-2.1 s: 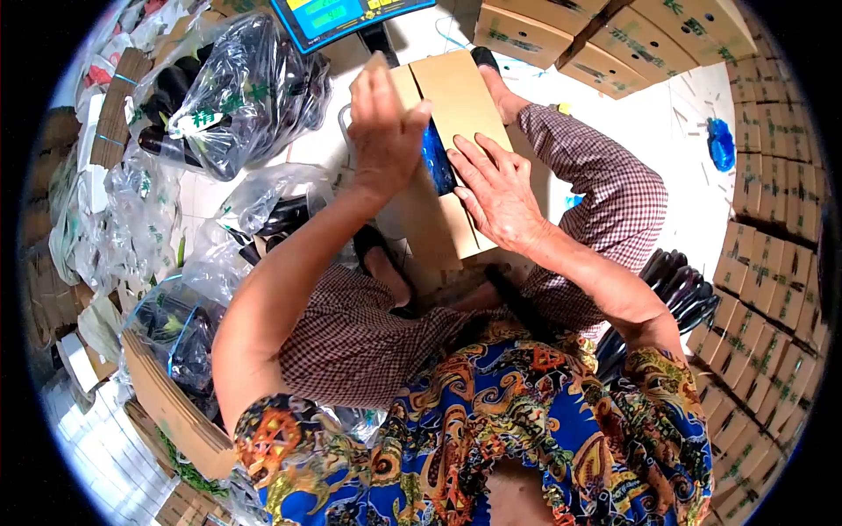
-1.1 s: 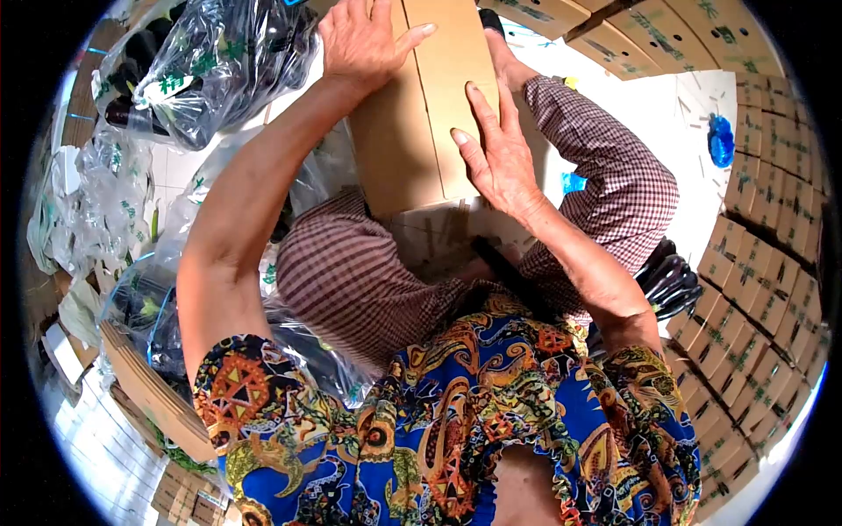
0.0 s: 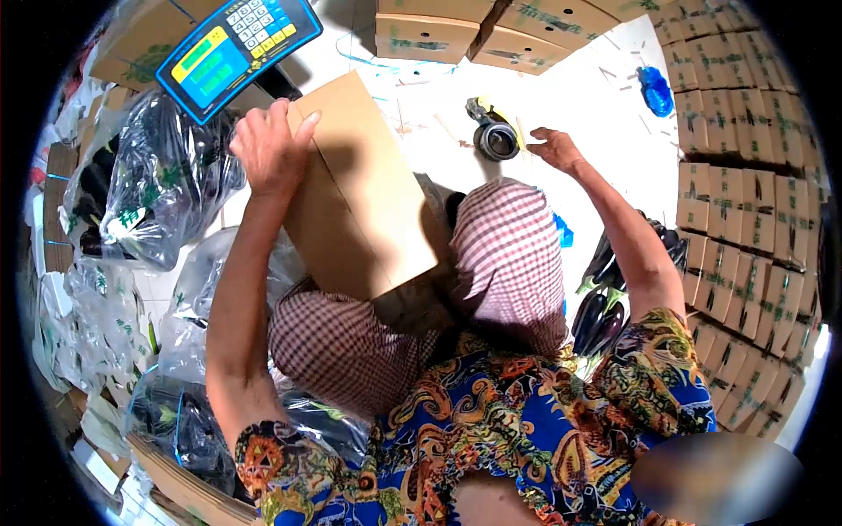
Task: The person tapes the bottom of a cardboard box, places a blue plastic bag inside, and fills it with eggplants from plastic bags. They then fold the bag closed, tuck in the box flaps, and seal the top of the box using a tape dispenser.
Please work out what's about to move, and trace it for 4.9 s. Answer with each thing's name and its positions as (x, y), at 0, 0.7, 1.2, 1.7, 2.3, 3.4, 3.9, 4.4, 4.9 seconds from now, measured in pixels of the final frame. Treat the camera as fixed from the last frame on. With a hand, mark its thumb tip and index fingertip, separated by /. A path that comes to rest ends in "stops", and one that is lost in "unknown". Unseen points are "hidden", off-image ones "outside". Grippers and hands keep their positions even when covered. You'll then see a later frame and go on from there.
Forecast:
brown cardboard box: (353, 191) (347, 199) (344, 197) (354, 204) (331, 198) (331, 198) (331, 198) (377, 173) (367, 177)
yellow tape dispenser: (495, 133) (498, 133) (474, 65) (313, 151) (302, 174) (289, 195) (313, 187) (311, 191) (307, 196)
left hand: (317, 117)/(287, 102) (309, 123)/(284, 108) (304, 118)/(279, 111) (296, 122)/(278, 117) (227, 204)/(260, 191) (230, 229)/(242, 230) (243, 242)/(255, 244) (314, 216)/(312, 206) (298, 197)/(296, 188)
right hand: (527, 147)/(531, 135) (503, 136)/(517, 127) (491, 82)/(477, 54) (327, 191)/(307, 130) (318, 206)/(297, 159) (318, 204)/(298, 172) (350, 194)/(319, 162) (351, 195)/(318, 164) (338, 193)/(313, 167)

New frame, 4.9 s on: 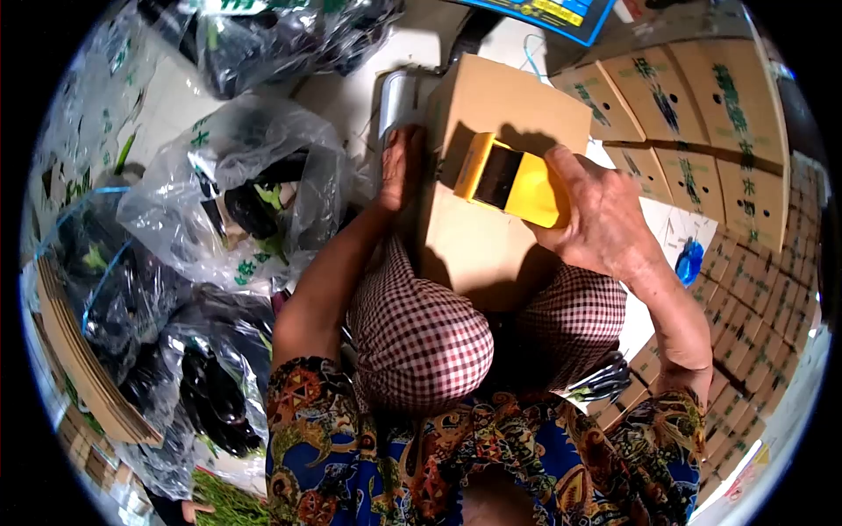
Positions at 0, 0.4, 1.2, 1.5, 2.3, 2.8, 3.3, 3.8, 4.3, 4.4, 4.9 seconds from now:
brown cardboard box: (503, 181) (507, 190) (508, 194) (511, 190) (509, 177) (479, 164) (500, 168) (513, 188) (519, 180) (513, 178) (492, 167)
yellow tape dispenser: (513, 181) (521, 183) (613, 221) (580, 211) (508, 148) (529, 163) (569, 209) (601, 228) (522, 159) (512, 154) (551, 187)
left hand: (419, 139)/(421, 129) (541, 114)/(551, 75) (540, 110)/(542, 86) (450, 105)/(456, 100) (443, 107)/(460, 107) (412, 110)/(415, 86) (417, 96)/(406, 100) (445, 119)/(459, 135) (470, 115)/(477, 95) (446, 125)/(463, 92) (424, 95)/(404, 88)
right hand: (551, 211)/(553, 171) (564, 218)/(569, 174) (624, 249)/(631, 220) (580, 229)/(592, 206) (559, 188)/(560, 153) (570, 206)/(567, 172) (567, 230)/(582, 210) (599, 242)/(613, 223) (570, 200)/(569, 150) (559, 196)/(558, 146) (581, 226)/(589, 194)

